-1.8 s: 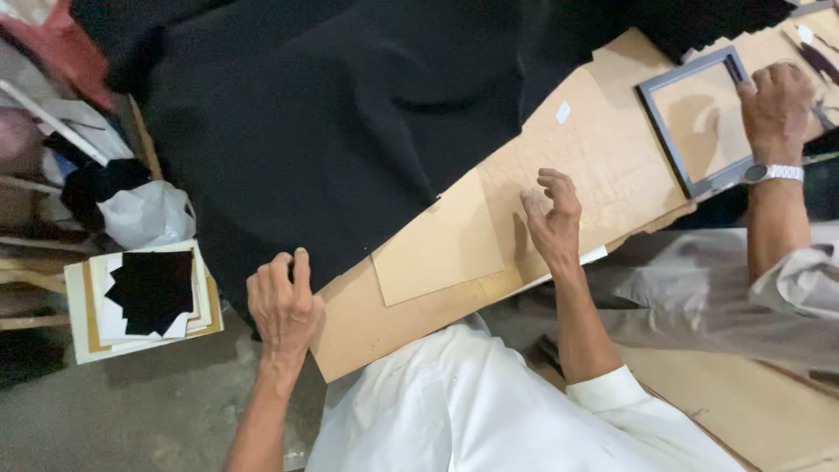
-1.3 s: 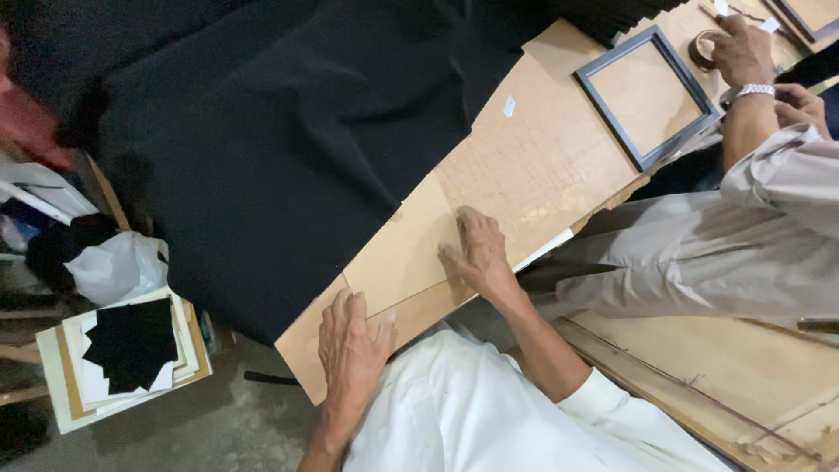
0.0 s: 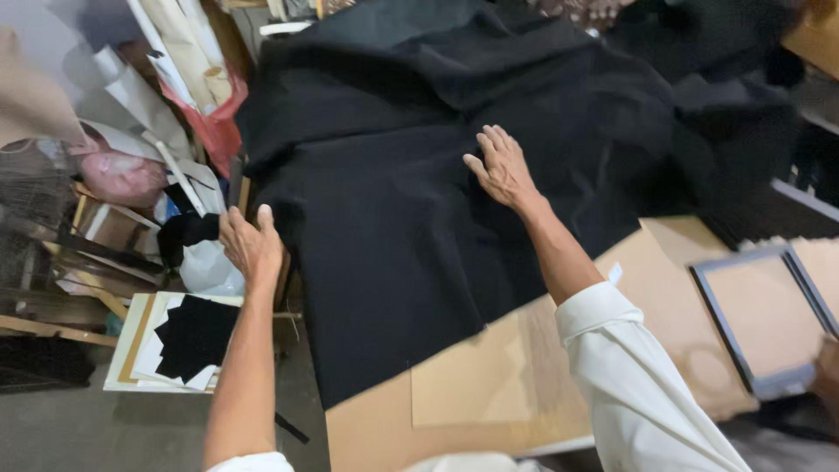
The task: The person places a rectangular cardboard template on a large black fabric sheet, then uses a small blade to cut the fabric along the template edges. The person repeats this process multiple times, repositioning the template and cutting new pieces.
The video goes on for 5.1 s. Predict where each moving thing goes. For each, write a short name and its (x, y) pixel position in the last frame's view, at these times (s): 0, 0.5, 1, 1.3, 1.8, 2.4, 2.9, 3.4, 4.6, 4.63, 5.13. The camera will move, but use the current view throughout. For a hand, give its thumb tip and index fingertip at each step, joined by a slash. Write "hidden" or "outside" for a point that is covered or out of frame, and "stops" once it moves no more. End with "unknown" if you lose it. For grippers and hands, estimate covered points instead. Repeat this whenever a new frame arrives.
large black fabric sheet: (465, 170) (449, 168) (476, 189) (491, 201) (501, 238) (517, 252) (521, 237) hidden (487, 295) stops
square tan cardboard template: (472, 378) (472, 378) (472, 378) (472, 378) (472, 378) (472, 378) (472, 378) (472, 378) outside outside (442, 305)
left hand: (268, 208)/(233, 204) (251, 232)/(225, 232) (220, 396)/(187, 398) (319, 317)/(294, 303) (337, 280)/(326, 283) (382, 364)/(366, 356) (352, 178)/(354, 171) unknown
right hand: (464, 157)/(479, 129) (460, 115)/(466, 111) unknown

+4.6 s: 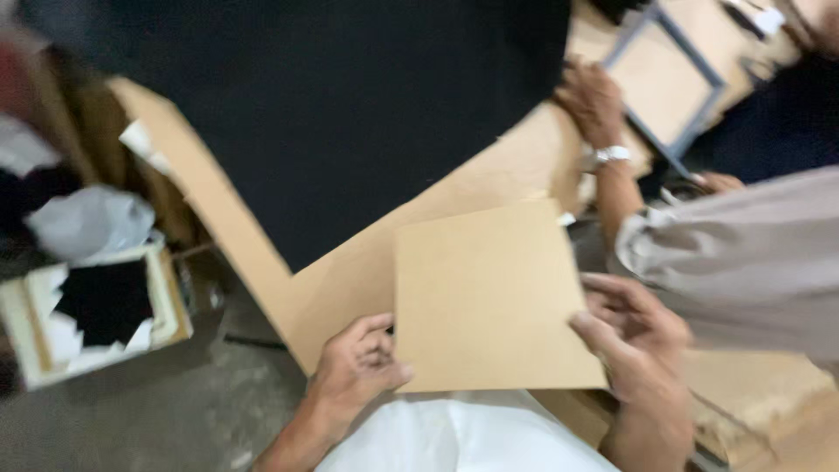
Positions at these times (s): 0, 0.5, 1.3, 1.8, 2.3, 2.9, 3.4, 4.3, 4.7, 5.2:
large black fabric sheet: (341, 92) (341, 92) outside outside outside (327, 118) stops
square tan cardboard template: (488, 302) (342, 156) (317, 172) (317, 172) (317, 172) (322, 171) (307, 176) stops
left hand: (403, 371)/(395, 323) (306, 255)/(278, 222) (133, 74)/(99, 39) unknown
right hand: (571, 320)/(580, 282) (425, 169)/(418, 146) (390, 93)/(397, 72) (381, 106)/(387, 83) (382, 105)/(388, 89) (391, 168)/(390, 144) (385, 170)/(382, 146) stops

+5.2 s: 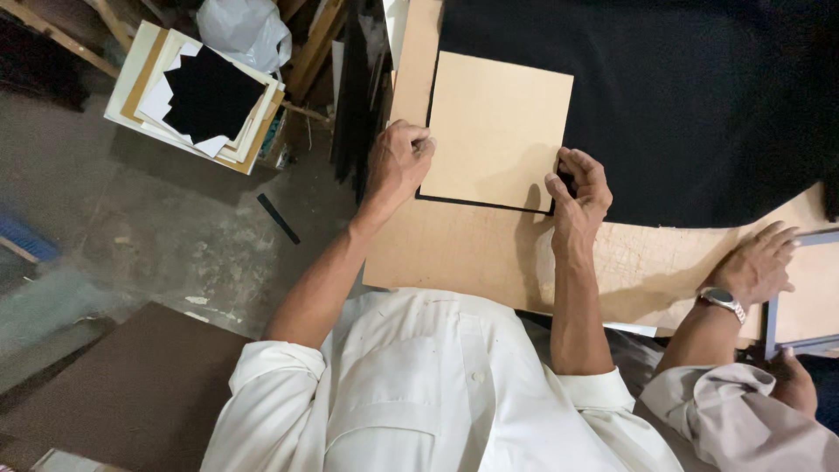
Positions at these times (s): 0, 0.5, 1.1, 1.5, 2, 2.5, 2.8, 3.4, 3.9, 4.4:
large black fabric sheet: (655, 98) (655, 98) (655, 98) (655, 98) (655, 98) (655, 98) (655, 98) (703, 39) (734, 71) (701, 62)
left hand: (431, 140)/(427, 137) (429, 145)/(426, 136) (428, 139)/(426, 136) (426, 140)/(425, 136) (428, 141)/(428, 135) (428, 140)/(427, 133) (425, 148)/(423, 134) (510, 200)/(517, 178) (668, 268)/(695, 250) (674, 223)/(714, 172)
right hand: (549, 177)/(569, 153) (554, 182)/(572, 156) (555, 179)/(571, 152) (552, 180)/(569, 152) (554, 182)/(571, 154) (552, 182)/(570, 154) (550, 181)/(567, 156) (730, 217)/(742, 229) (769, 210)/(789, 204) (703, 216)/(715, 205)

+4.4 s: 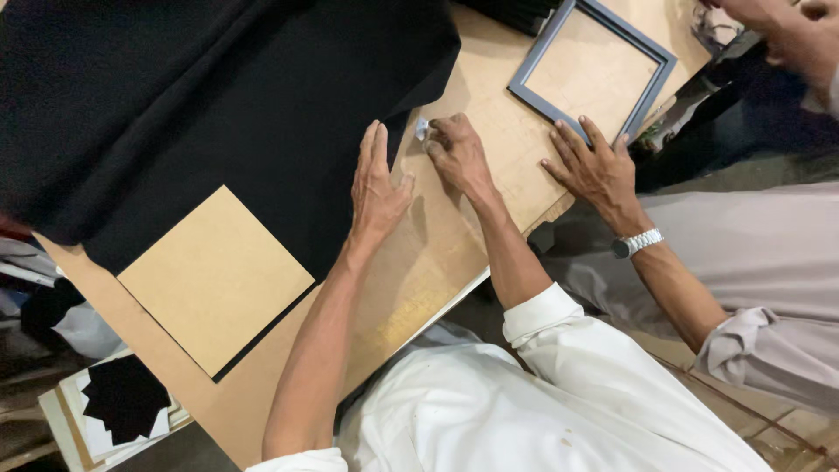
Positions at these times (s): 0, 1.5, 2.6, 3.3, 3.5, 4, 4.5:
large black fabric sheet: (236, 105) (223, 120) stops
small metal blade: (422, 130) (404, 175) (144, 247) (149, 248) (143, 240) (182, 228) (263, 162)
left hand: (409, 176)/(379, 123) (291, 268)/(256, 259) (279, 253)/(192, 242) (279, 253)/(189, 243) (280, 251)/(188, 244) (282, 252)/(197, 243) (293, 245)/(200, 241)
right hand: (430, 142)/(430, 125) (382, 195)/(380, 178) (141, 245)/(131, 245) (148, 249)/(135, 250) (151, 247)/(143, 249) (179, 224)/(181, 222) (256, 158)/(257, 158)

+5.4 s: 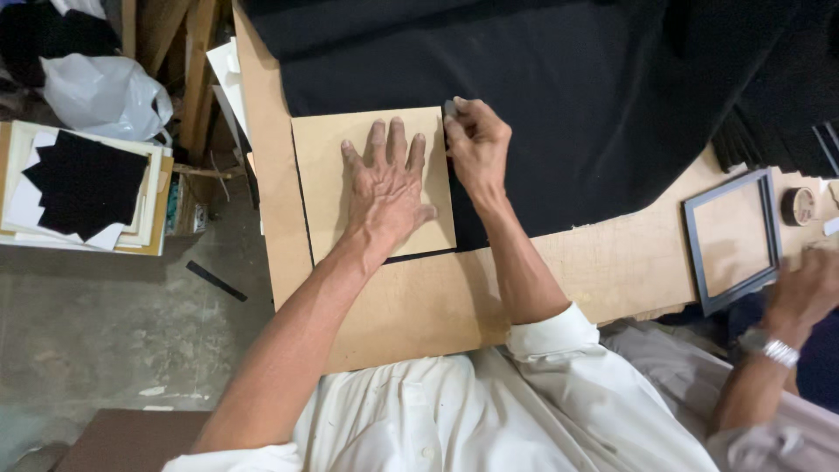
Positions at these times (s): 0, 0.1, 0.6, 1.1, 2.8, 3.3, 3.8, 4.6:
square tan cardboard template: (374, 185) (374, 185) (374, 185) (374, 185) hidden hidden (371, 185) (372, 207)
small metal blade: (450, 108) (452, 107) (450, 111) (448, 131) (536, 267) (536, 267) (536, 267) (531, 257)
square black fabric piece: hidden hidden hidden hidden hidden hidden (313, 262) (328, 298)
left hand: (434, 222)/(420, 134) (428, 235)/(417, 135) (425, 240)/(418, 135) (419, 240)/(417, 135) unknown
right hand: (452, 117)/(452, 105) (451, 115)/(454, 105) (450, 119)/(449, 112) (448, 137)/(454, 137) (448, 212)/(457, 198) (435, 228)/(454, 218) (484, 230)/(491, 215) (535, 270)/(540, 258)

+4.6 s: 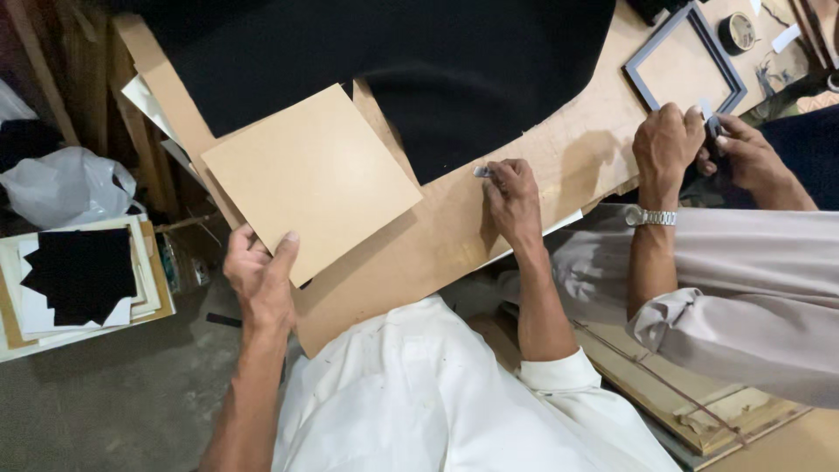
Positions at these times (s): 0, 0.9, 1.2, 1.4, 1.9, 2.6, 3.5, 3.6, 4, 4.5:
large black fabric sheet: (406, 59) (406, 59) (406, 59) (406, 59) (406, 59) outside outside outside outside outside
square tan cardboard template: (312, 181) (348, 193) (360, 197) (370, 199) (384, 197) stops
small metal blade: (482, 172) (388, 91) (352, 71) (352, 66) (361, 54) (419, 33) (349, 71) (348, 71) (360, 76) (355, 75)
square black fabric piece: (305, 283) (346, 87) (347, 88) (350, 88) (302, 183) (305, 146) stops
left hand: (296, 239)/(268, 220) (348, 257)/(332, 246) (363, 258)/(348, 248) (375, 261)/(360, 250) (401, 257)/(398, 256) (293, 79)/(272, 68) (297, 37)/(275, 35) (299, 37)/(277, 35) (296, 38)/(277, 40) (292, 24)/(278, 30)
right hand: (491, 183)/(491, 169) (408, 100)/(395, 90) (362, 70)/(354, 70) (365, 63)/(356, 60) (374, 59)/(364, 56) (419, 42)/(418, 40) (369, 74)/(351, 62) (369, 74)/(352, 64) (381, 78)/(381, 82) (377, 84)/(376, 81)

